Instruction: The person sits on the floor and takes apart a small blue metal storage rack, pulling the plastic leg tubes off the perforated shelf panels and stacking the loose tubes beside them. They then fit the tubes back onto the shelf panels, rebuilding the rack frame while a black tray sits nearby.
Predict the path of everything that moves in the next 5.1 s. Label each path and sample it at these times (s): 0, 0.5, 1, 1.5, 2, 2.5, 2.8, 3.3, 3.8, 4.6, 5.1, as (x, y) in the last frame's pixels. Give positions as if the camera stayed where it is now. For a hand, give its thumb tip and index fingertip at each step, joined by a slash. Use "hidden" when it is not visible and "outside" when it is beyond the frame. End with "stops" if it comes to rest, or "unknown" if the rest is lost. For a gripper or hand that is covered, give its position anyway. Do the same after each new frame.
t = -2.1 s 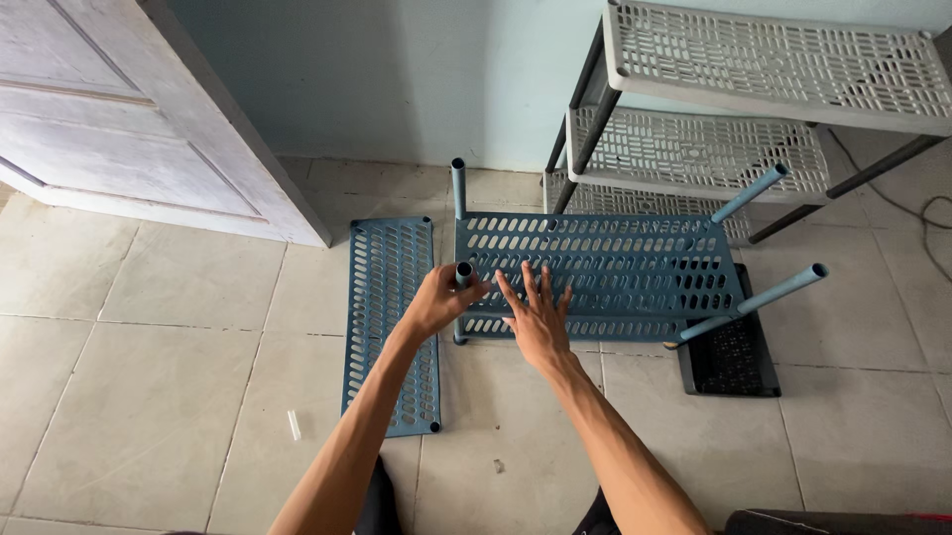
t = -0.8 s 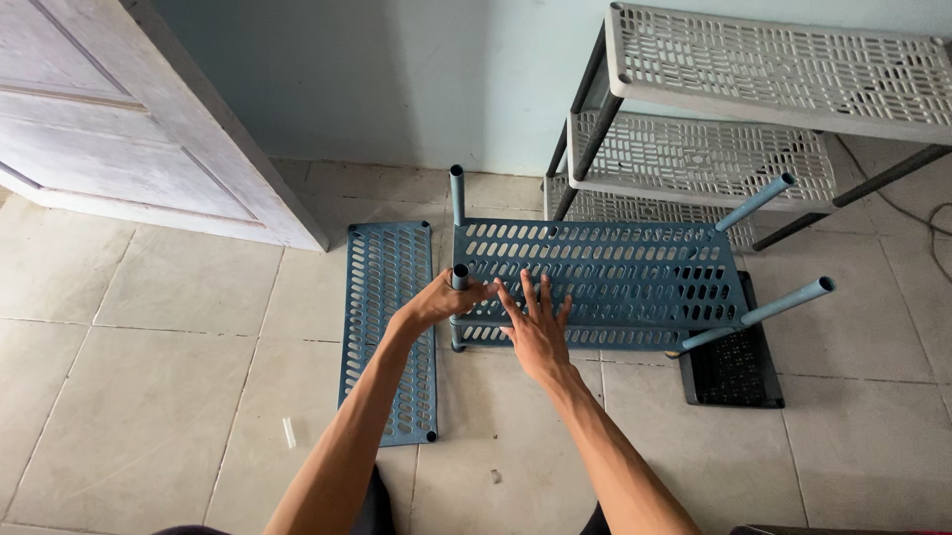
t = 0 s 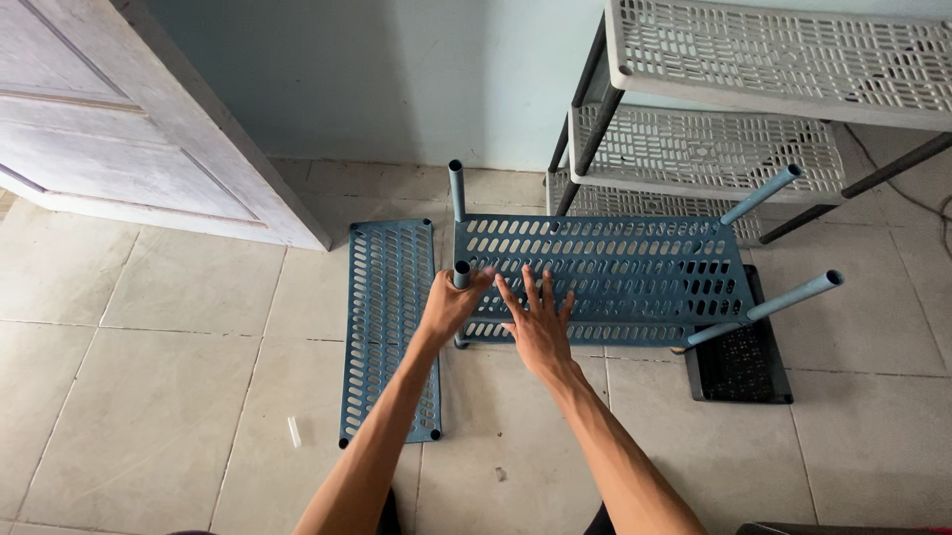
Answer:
blue plastic leg tube: (461, 284) (461, 283) (447, 270) (437, 291) (457, 328) (488, 379) (464, 367) (448, 358) (434, 353) (431, 362) (431, 362)
left hand: (490, 273)/(478, 299) (490, 273)/(470, 302) (459, 257)/(461, 268) (440, 285)/(448, 281) (394, 282)/(426, 282) (426, 285)/(451, 290) (409, 299)/(422, 301) (400, 356)/(399, 331) (399, 357)/(395, 335) (412, 334)/(412, 306) (428, 318)/(430, 290)
right hand: (503, 326)/(497, 279) (503, 326)/(498, 279) (499, 331)/(499, 279) (470, 333)/(471, 319) (476, 366)/(480, 360) (505, 403)/(508, 396) (471, 392)/(476, 390) (445, 377)/(454, 368) (430, 372)/(442, 360) (436, 359)/(442, 336) (464, 355)/(463, 335)

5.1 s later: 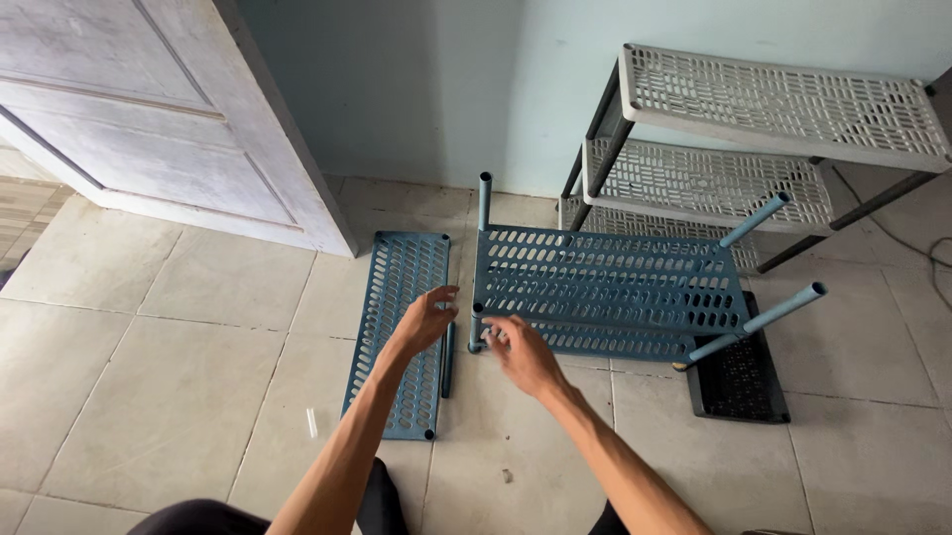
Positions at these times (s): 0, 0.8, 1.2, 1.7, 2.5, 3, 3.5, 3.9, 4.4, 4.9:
blue perforated shelf rack: (608, 285) (605, 291) (605, 298) (606, 315) stops
blue plastic leg tube: (485, 202) (485, 202) (485, 202) (485, 202) (485, 202) (479, 237) (481, 234) (483, 231) (476, 224) (462, 230)
left hand: (454, 309)/(457, 286) (478, 316)/(467, 287) (476, 330)/(467, 299) (480, 350)/(476, 336) (459, 268)/(452, 230) (501, 238)/(496, 250) (500, 218)/(488, 250) (508, 227)/(492, 251) (499, 208)/(485, 241) (472, 217)/(470, 214)
right hand: (485, 339)/(485, 323) (561, 353)/(557, 304) (560, 353)/(556, 311) (557, 372)/(557, 327) (512, 315)/(524, 276) (500, 300)/(516, 258) stops

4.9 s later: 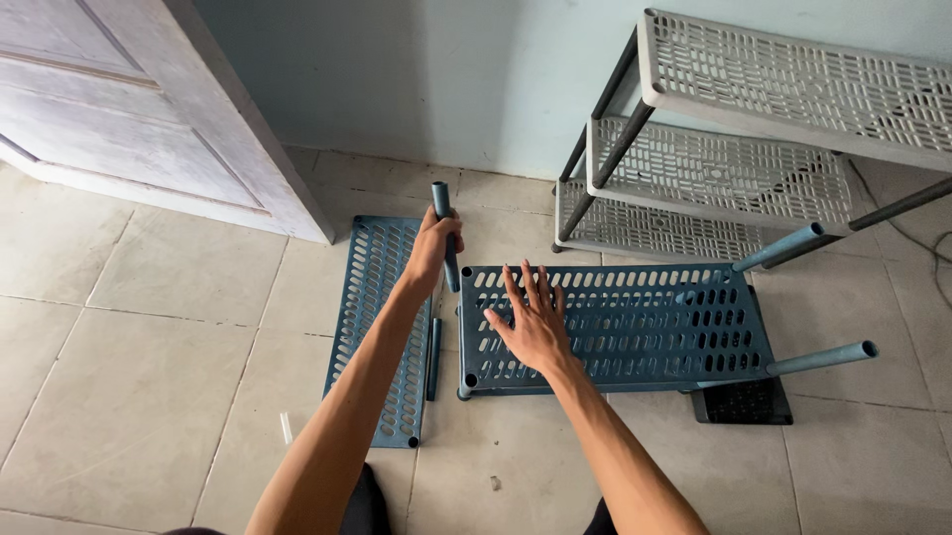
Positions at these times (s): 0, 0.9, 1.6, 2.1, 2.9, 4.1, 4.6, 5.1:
blue perforated shelf rack: (610, 325) (605, 326) (611, 289) stops
blue plastic leg tube: (446, 236) (434, 334) (435, 313) (432, 317) (442, 328) (442, 354) (437, 357) (443, 362)
left hand: (457, 218)/(456, 214) (453, 316)/(455, 305) (444, 293)/(436, 282) (435, 297)/(426, 287) (433, 312)/(434, 309) (386, 348)/(398, 341) (385, 344)/(397, 348) (388, 332)/(401, 335)
right hand: (488, 314)/(507, 266) (519, 392)/(519, 330) (539, 327)/(520, 290) (512, 327)/(512, 305) (460, 360)/(464, 353) (447, 382)/(451, 379) (441, 380)/(448, 377) (444, 376)/(454, 368)

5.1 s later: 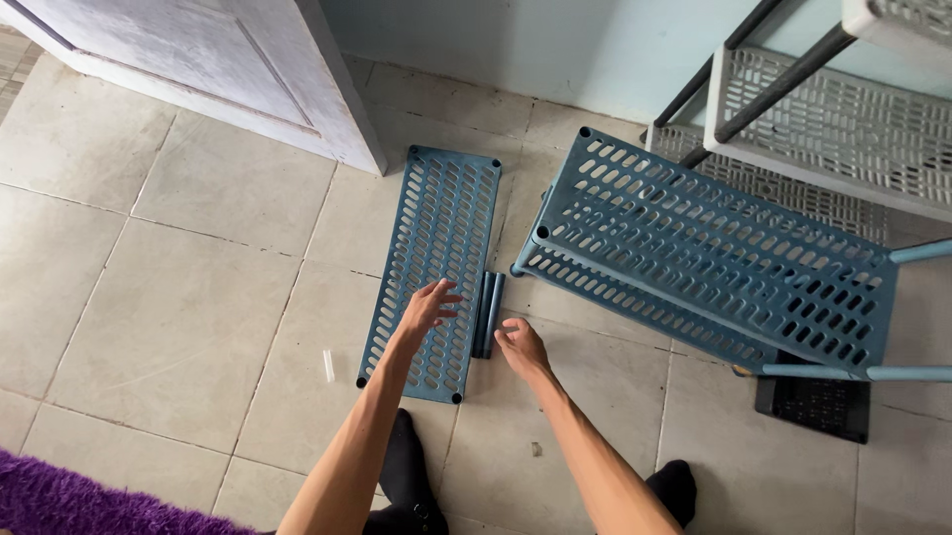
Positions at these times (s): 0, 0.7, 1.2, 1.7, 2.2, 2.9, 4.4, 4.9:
blue perforated shelf rack: (718, 253) (718, 253) (718, 253) (718, 253) (710, 251) (724, 251) (671, 228) (656, 236)
left hand: (442, 281)/(454, 284) (533, 284)/(539, 290) (643, 291)/(641, 287) (661, 300)/(656, 270) (636, 275)/(634, 251) (674, 295)/(659, 254) (630, 275)/(600, 236) (607, 271)/(582, 230)
right hand: (498, 333)/(507, 325) (563, 344)/(570, 323) (737, 357)/(743, 344) (774, 367)/(820, 330) (748, 371)/(786, 328) (801, 344)/(847, 310) (749, 352)/(732, 363) (695, 373)/(691, 388)

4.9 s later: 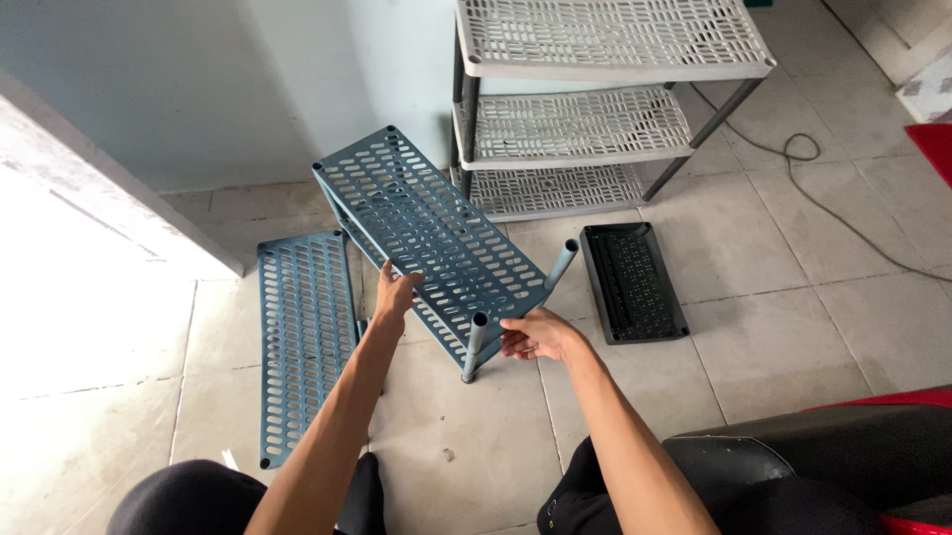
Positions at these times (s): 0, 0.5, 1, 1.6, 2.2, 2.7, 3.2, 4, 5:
blue plastic leg tube: (559, 266) (552, 273) (554, 274) (559, 263) (556, 270) (556, 272) (563, 265) (563, 261) (555, 293)
left hand: (420, 277)/(398, 256) (445, 290)/(445, 263) (477, 322)/(484, 288) (475, 331)/(482, 290) (473, 332)/(483, 292) (474, 331)/(483, 290) (476, 332)/(484, 292) (474, 333)/(481, 293) (438, 304)/(434, 291)
right hand: (501, 323)/(506, 336) (531, 296)/(562, 280) (531, 255)/(541, 285) (531, 255)/(540, 275) (535, 248)/(543, 277) (538, 249)/(546, 280) (541, 242)/(547, 276) (537, 247)/(549, 266) (545, 274)/(543, 282)

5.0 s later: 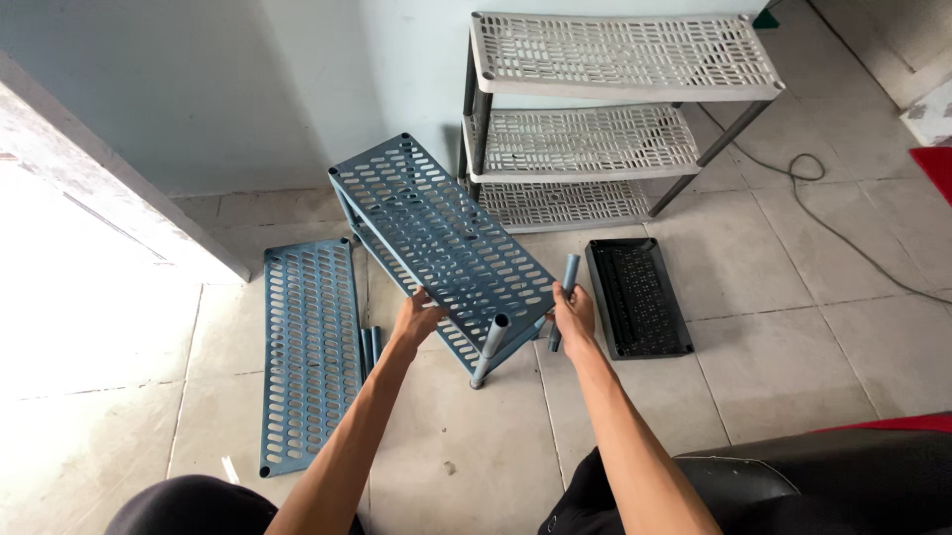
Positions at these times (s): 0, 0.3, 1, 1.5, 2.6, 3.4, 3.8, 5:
blue plastic leg tube: (564, 302) (573, 298) (510, 226) (400, 280) (389, 362) (386, 359) (374, 360) (374, 360)
left hand: (446, 310)/(442, 296) (451, 307)/(438, 279) (387, 264)/(399, 260) (293, 298)/(314, 297) (329, 351)/(337, 348) (328, 344)/(336, 341) (338, 329)/(345, 325) (442, 321)/(431, 290)
right hand: (555, 282)/(552, 290) (564, 282)/(560, 283) (520, 208)/(501, 200) (401, 268)/(395, 262) (384, 356)/(391, 349) (387, 353)/(397, 343) (379, 323)/(386, 310) (529, 306)/(486, 304)

